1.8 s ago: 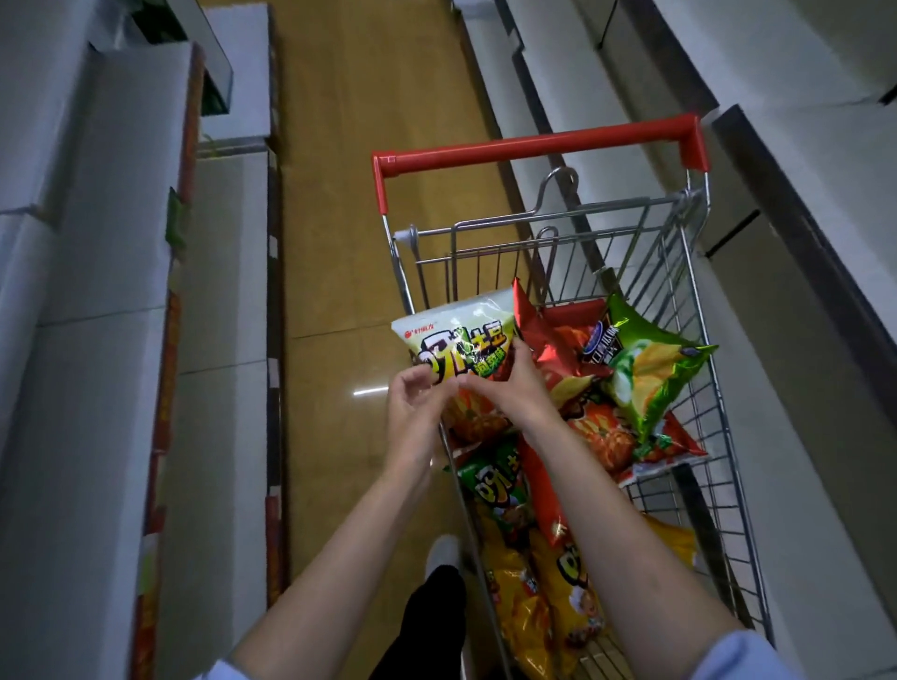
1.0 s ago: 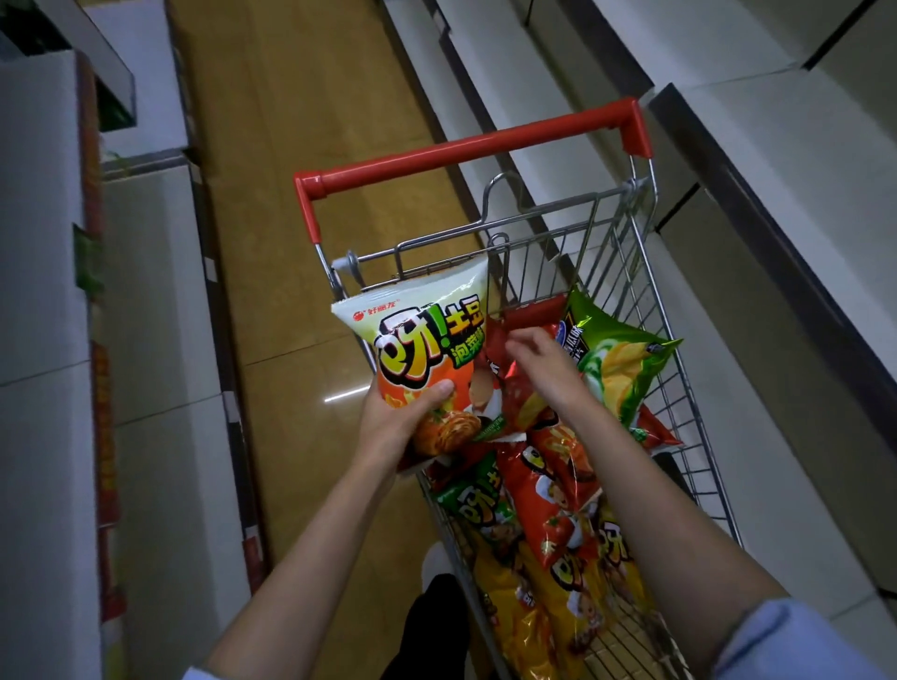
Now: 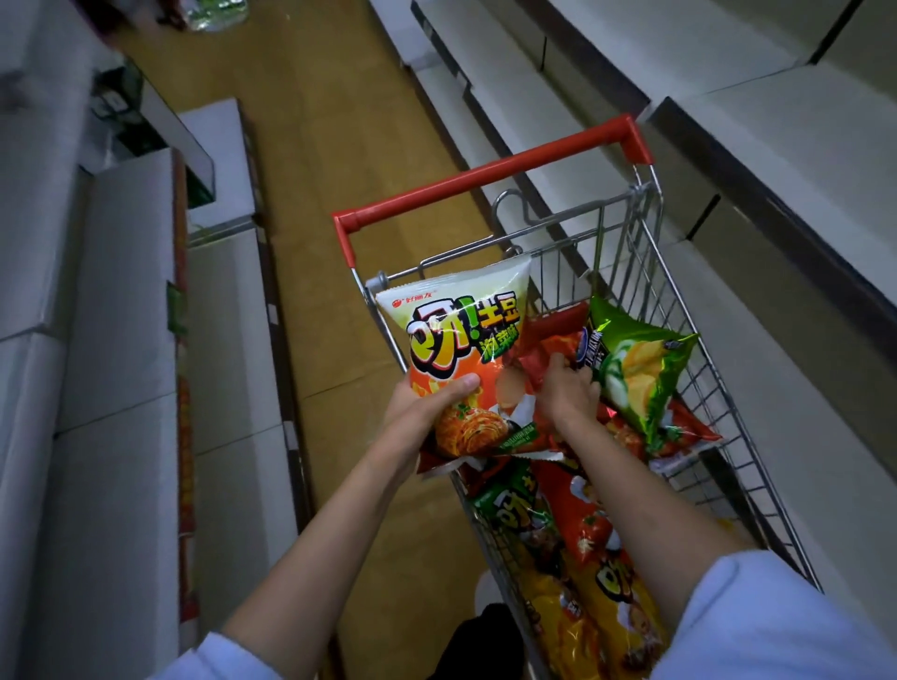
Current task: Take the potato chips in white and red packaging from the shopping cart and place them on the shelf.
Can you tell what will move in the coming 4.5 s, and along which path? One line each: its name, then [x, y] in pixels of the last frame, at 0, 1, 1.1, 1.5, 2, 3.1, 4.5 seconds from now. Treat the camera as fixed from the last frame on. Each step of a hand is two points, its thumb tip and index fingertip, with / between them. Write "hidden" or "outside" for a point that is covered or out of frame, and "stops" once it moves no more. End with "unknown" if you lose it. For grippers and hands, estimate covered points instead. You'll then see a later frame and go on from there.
white and orange chip bag: [465, 359] [807, 500] [884, 587] outside hidden hidden hidden
red tomato chip bag: [554, 358] outside outside outside hidden hidden hidden
left hand: [488, 391]/[461, 362] outside/[746, 432] outside/[779, 465] unknown
right hand: [539, 384]/[559, 357] outside outside unknown

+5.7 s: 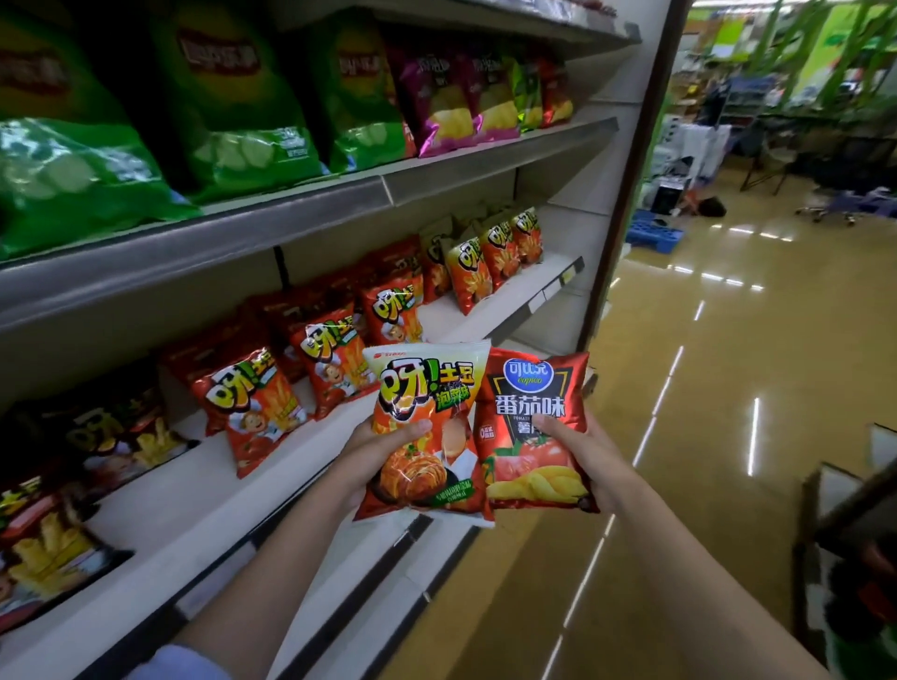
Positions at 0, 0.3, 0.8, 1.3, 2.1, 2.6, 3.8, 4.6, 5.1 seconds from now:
white and orange chip bag: [428, 430] [502, 363] [529, 321] [505, 275] [474, 292] [500, 271] [502, 264] stops
red tomato chip bag: [534, 429] [610, 351] [616, 307] [569, 251] [558, 232] [570, 217] [618, 166] [602, 102] [582, 92]
left hand: [434, 427]/[422, 410] [534, 344]/[507, 339] [561, 297]/[539, 297] [526, 252]/[509, 251] [514, 272]/[474, 289] [531, 229]/[517, 243] [631, 153]/[599, 150] [609, 80]/[595, 105] [591, 95]/[563, 96]
right hand: [531, 423]/[541, 404] [610, 341]/[610, 334] [616, 293]/[612, 297] [569, 243]/[567, 244] [562, 227]/[555, 225] [580, 209]/[560, 206] [626, 159]/[607, 153] [611, 85]/[585, 99] [603, 64]/[570, 82]

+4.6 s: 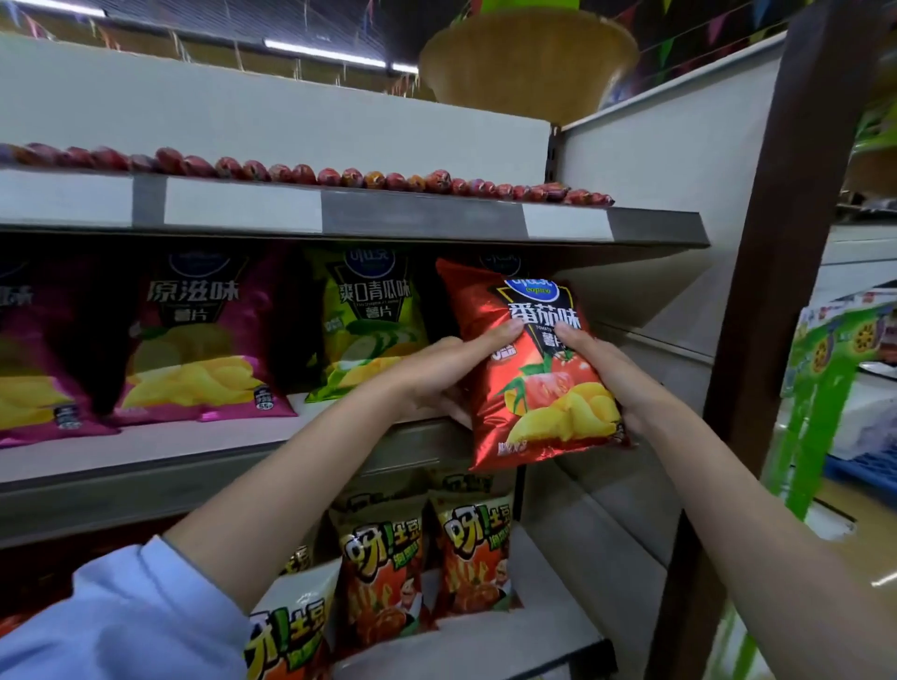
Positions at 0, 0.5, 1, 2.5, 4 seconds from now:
red tomato chip bag: [537, 365] [525, 331] [517, 323] hidden hidden
left hand: [520, 325]/[517, 369] [523, 343]/[481, 333] [513, 333]/[476, 324] outside unknown
right hand: [553, 334]/[531, 345] [554, 286]/[540, 305] [550, 325]/[544, 311] outside unknown

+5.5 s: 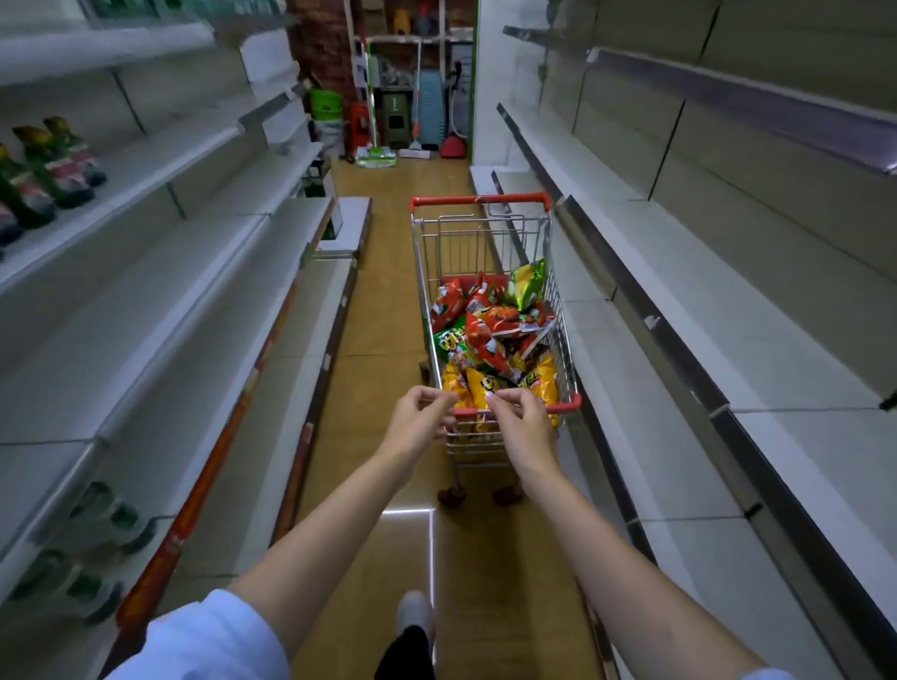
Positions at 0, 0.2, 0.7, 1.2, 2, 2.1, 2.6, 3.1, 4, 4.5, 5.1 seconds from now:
red-orange potato stick bag: [486, 346] [486, 346] [486, 346] [486, 346] [477, 348] [477, 345] [459, 307] [465, 258] [645, 349] [779, 623] outside
green cucumber chip bag: [527, 285] [527, 285] [527, 285] [527, 285] [520, 285] [521, 282] [518, 277] [521, 246] [729, 408] outside hidden
left hand: [454, 391]/[451, 395] [459, 332]/[457, 338] [465, 300]/[461, 307] [480, 282]/[476, 289] [490, 333]/[456, 338] [488, 334]/[459, 337] [469, 302]/[455, 302] [461, 250]/[459, 248] [643, 325]/[664, 330] [798, 624]/[817, 598] outside
right hand: [489, 394]/[491, 396] [489, 331]/[491, 335] [493, 299]/[497, 304] [503, 258]/[508, 261] [509, 288]/[534, 274] [510, 287]/[535, 271] [507, 275]/[541, 274] [521, 246]/[555, 252] [711, 391]/[812, 432] outside unknown

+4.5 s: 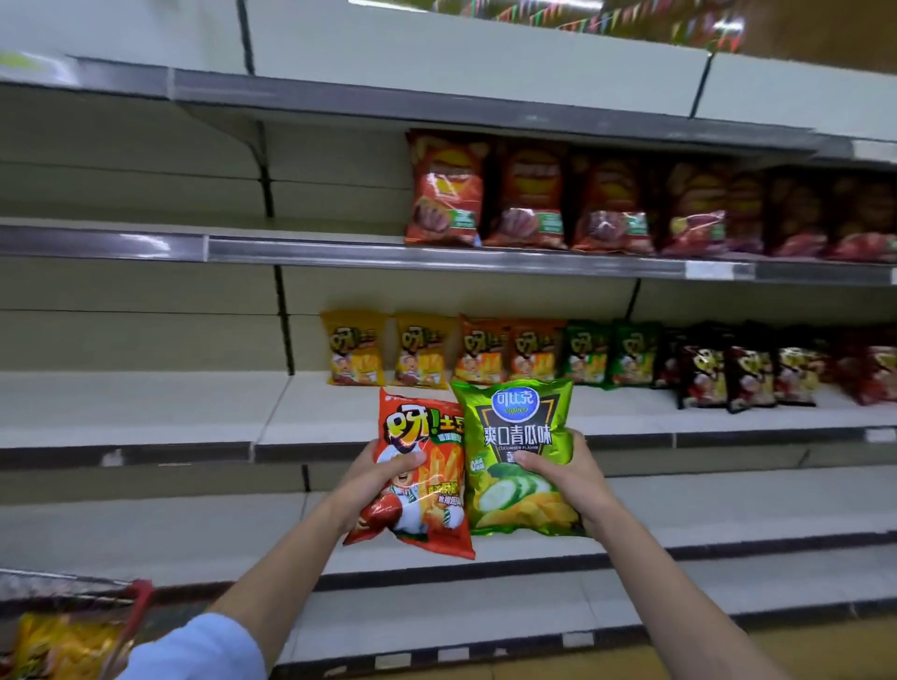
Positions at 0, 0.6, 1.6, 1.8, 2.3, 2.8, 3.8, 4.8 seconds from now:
red-orange potato stick bag: [418, 472] [572, 485] [808, 474] [833, 469] outside outside [836, 410] outside
green cucumber chip bag: [519, 457] [694, 495] outside outside outside outside outside outside
left hand: [427, 458]/[413, 447] [606, 467]/[584, 451] [859, 436]/[835, 432] [896, 432]/[870, 429] outside outside outside/[884, 377] outside
right hand: [511, 457]/[543, 430] [696, 494]/[725, 482] outside outside outside outside outside outside

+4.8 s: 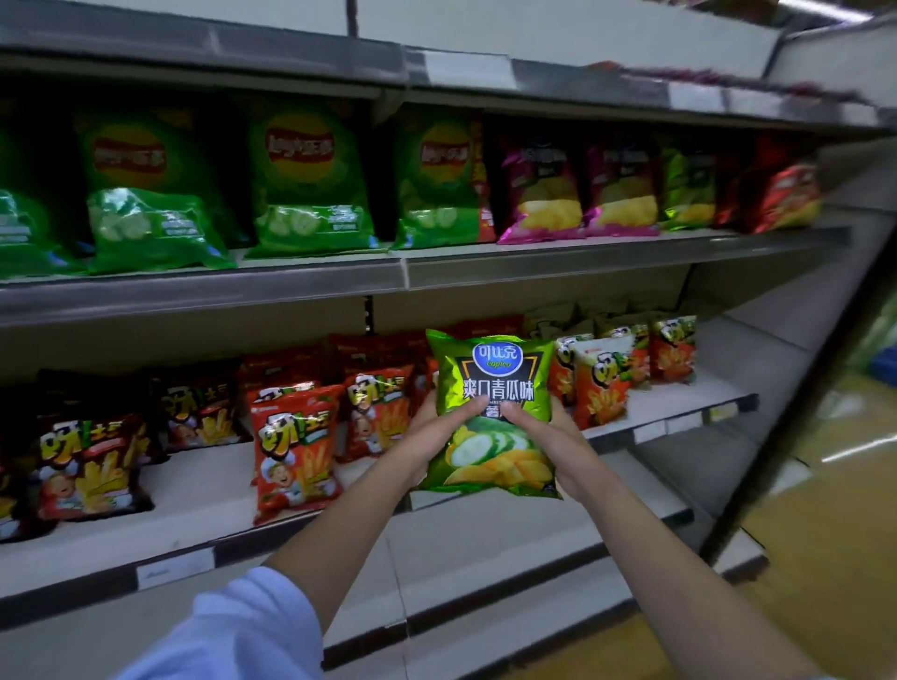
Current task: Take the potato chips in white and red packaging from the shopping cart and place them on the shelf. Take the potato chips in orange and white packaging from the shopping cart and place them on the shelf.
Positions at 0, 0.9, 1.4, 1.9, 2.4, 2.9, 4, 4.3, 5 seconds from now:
green cucumber chip bag: [492, 414] [801, 309] [798, 237] [741, 185] [709, 188] [700, 189] hidden hidden hidden
left hand: [490, 403]/[477, 385] [808, 293]/[786, 284] [804, 218]/[788, 216] [771, 156]/[692, 183] [717, 188]/[675, 195] [708, 192]/[652, 196] [241, 418]/[234, 438] outside unknown
right hand: [495, 411]/[503, 389] [813, 301]/[819, 294] [813, 223]/[800, 220] [756, 164]/[761, 175] [741, 165]/[706, 182] [720, 182]/[728, 170] [355, 362]/[322, 335] outside unknown

